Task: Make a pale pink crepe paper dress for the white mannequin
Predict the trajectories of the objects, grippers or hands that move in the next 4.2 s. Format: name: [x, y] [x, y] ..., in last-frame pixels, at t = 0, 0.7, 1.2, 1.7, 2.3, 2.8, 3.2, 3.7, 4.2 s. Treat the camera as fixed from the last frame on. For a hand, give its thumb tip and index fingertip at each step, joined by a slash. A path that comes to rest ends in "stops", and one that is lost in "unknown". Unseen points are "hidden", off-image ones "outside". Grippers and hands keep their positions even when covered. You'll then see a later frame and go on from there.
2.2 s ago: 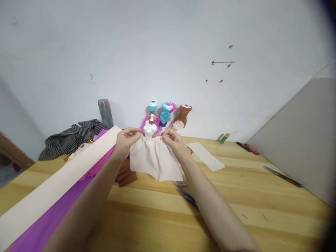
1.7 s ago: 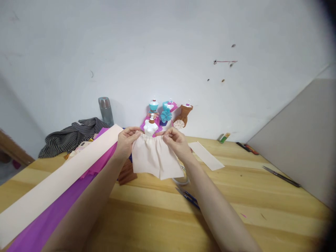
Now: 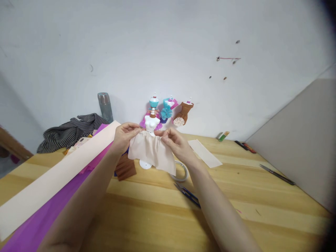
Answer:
white miniature mannequin: [151, 127] [152, 128] [152, 132] [152, 139] [150, 143] [148, 144] [159, 133] [163, 134] [158, 133]
gathered pale pink crepe paper skirt: [152, 150] [154, 152] [151, 154] [149, 158] [152, 159] [152, 159] [155, 152] [155, 155] [153, 156]
left hand: [141, 130]/[138, 127] [141, 130]/[139, 128] [142, 133]/[139, 130] [143, 136]/[141, 132] [145, 138]/[143, 133] [146, 137]/[142, 133] [147, 134]/[143, 131] [148, 138]/[145, 135] [149, 141]/[146, 139]
right hand: [162, 136]/[166, 140] [163, 133]/[167, 136] [160, 135]/[163, 137] [156, 140]/[158, 141] [156, 141]/[157, 142] [156, 143]/[157, 144] [164, 139]/[167, 138] [161, 142]/[166, 138] [161, 140]/[170, 142]

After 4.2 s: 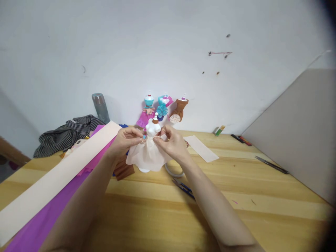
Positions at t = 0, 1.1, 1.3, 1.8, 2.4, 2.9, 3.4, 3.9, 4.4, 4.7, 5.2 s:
left hand: [143, 140]/[141, 137] [146, 133]/[143, 130] [145, 133]/[142, 130] [143, 133]/[142, 124] [143, 133]/[143, 127] [141, 134]/[143, 125] [141, 133]/[141, 123] [140, 133]/[141, 124] [137, 134]/[141, 136] [141, 136]/[141, 140] [143, 134]/[144, 136]

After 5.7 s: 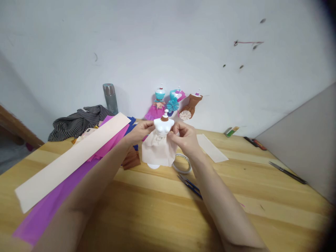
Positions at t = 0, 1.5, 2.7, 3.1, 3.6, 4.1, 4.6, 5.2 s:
white miniature mannequin: [163, 128] [156, 125] [152, 122] [151, 123] [148, 134] [145, 138] [144, 139] [143, 141]
gathered pale pink crepe paper skirt: [159, 149] [159, 148] [151, 146] [154, 146] [159, 159] [160, 164] [162, 164] [155, 162]
left hand: [158, 128]/[160, 129] [162, 132]/[155, 124] [159, 123]/[154, 121] [157, 124]/[155, 119] [145, 133]/[153, 120] [141, 133]/[150, 126] [140, 133]/[148, 126] [138, 133]/[149, 127]
right hand: [169, 134]/[179, 137] [166, 135]/[174, 136] [161, 135]/[166, 138] [164, 129]/[167, 132] [160, 142]/[163, 142] [159, 148]/[163, 151] [160, 148]/[161, 151] [154, 147]/[157, 150]

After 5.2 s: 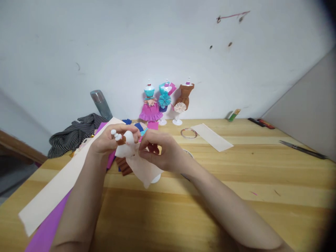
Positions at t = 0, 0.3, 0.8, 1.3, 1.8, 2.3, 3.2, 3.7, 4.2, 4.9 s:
white miniature mannequin: [128, 147] [129, 147] [133, 147] [135, 147] [134, 146] [134, 146] [135, 147] [140, 138] [157, 122] [209, 101]
gathered pale pink crepe paper skirt: [143, 168] [144, 168] [146, 165] [146, 163] [145, 163] [146, 163] [149, 163] [147, 155] [154, 153] [183, 136]
left hand: [121, 140]/[133, 131] [124, 140]/[135, 133] [130, 139]/[140, 134] [130, 138]/[142, 130] [128, 139]/[141, 132] [130, 139]/[140, 132] [131, 136]/[141, 132] [134, 135]/[140, 126] [146, 126]/[148, 125] [162, 139]/[165, 163]
right hand: [142, 151]/[144, 155] [142, 149]/[146, 153] [141, 148]/[145, 150] [141, 148]/[148, 149] [142, 149]/[148, 149] [141, 148]/[147, 139] [146, 145]/[144, 148] [153, 138]/[146, 135] [158, 130]/[155, 120] [218, 103]/[197, 96]

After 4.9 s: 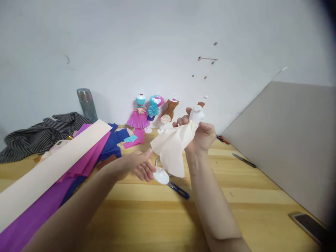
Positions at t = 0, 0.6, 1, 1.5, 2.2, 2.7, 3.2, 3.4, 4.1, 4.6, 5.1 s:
white miniature mannequin: [195, 118] [209, 120] [205, 120] [197, 122] [200, 124] [210, 129] [204, 130] [195, 128] [156, 131] [148, 134] [144, 138]
gathered pale pink crepe paper skirt: [172, 146] [175, 139] [173, 137] [164, 137] [165, 137] [169, 145] [169, 149] [165, 148] [151, 164] [146, 162] [144, 165]
left hand: [154, 147]/[153, 170] [168, 156]/[162, 160] [166, 156]/[158, 152] [155, 146]/[146, 149] [145, 140]/[147, 144] [150, 143]/[148, 150] [156, 148]/[145, 156] [149, 146]/[144, 150] [150, 144]/[153, 152] [146, 142]/[144, 145] [144, 144]/[139, 146]
right hand: [201, 121]/[186, 113] [223, 118]/[197, 105] [217, 121]/[200, 106] [206, 124]/[191, 112] [210, 125]/[199, 119] [223, 128]/[208, 117] [220, 129]/[201, 117] [205, 126]/[187, 118] [154, 133]/[156, 128] [144, 136]/[147, 130] [146, 147]/[140, 130]

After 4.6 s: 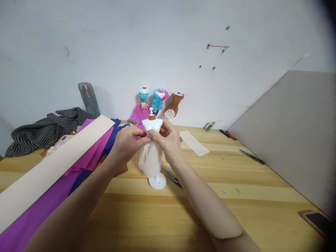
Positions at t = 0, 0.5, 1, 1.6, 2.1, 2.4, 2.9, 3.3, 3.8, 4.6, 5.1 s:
white miniature mannequin: [152, 128] [148, 133] [151, 133] [153, 129] [146, 132] [129, 121] [118, 114] [128, 119] [125, 117] [138, 131] [155, 139]
gathered pale pink crepe paper skirt: [151, 157] [148, 160] [146, 158] [145, 153] [143, 156] [131, 147] [129, 145] [136, 147] [134, 147] [134, 163] [153, 172]
left hand: [150, 137]/[149, 140] [148, 139]/[143, 141] [152, 140]/[147, 139] [148, 139]/[143, 133] [151, 139]/[147, 133] [135, 129]/[133, 124] [123, 118]/[124, 121] [131, 126]/[131, 125] [129, 122]/[130, 124] [144, 133]/[139, 139] [162, 144]/[158, 142]
right hand: [149, 131]/[151, 124] [151, 142]/[144, 125] [153, 142]/[148, 125] [152, 138]/[150, 125] [150, 139]/[148, 125] [155, 129]/[155, 122] [151, 158]/[151, 150] [151, 162]/[149, 152] [151, 163]/[149, 157] [157, 147]/[154, 142] [157, 138]/[157, 140]

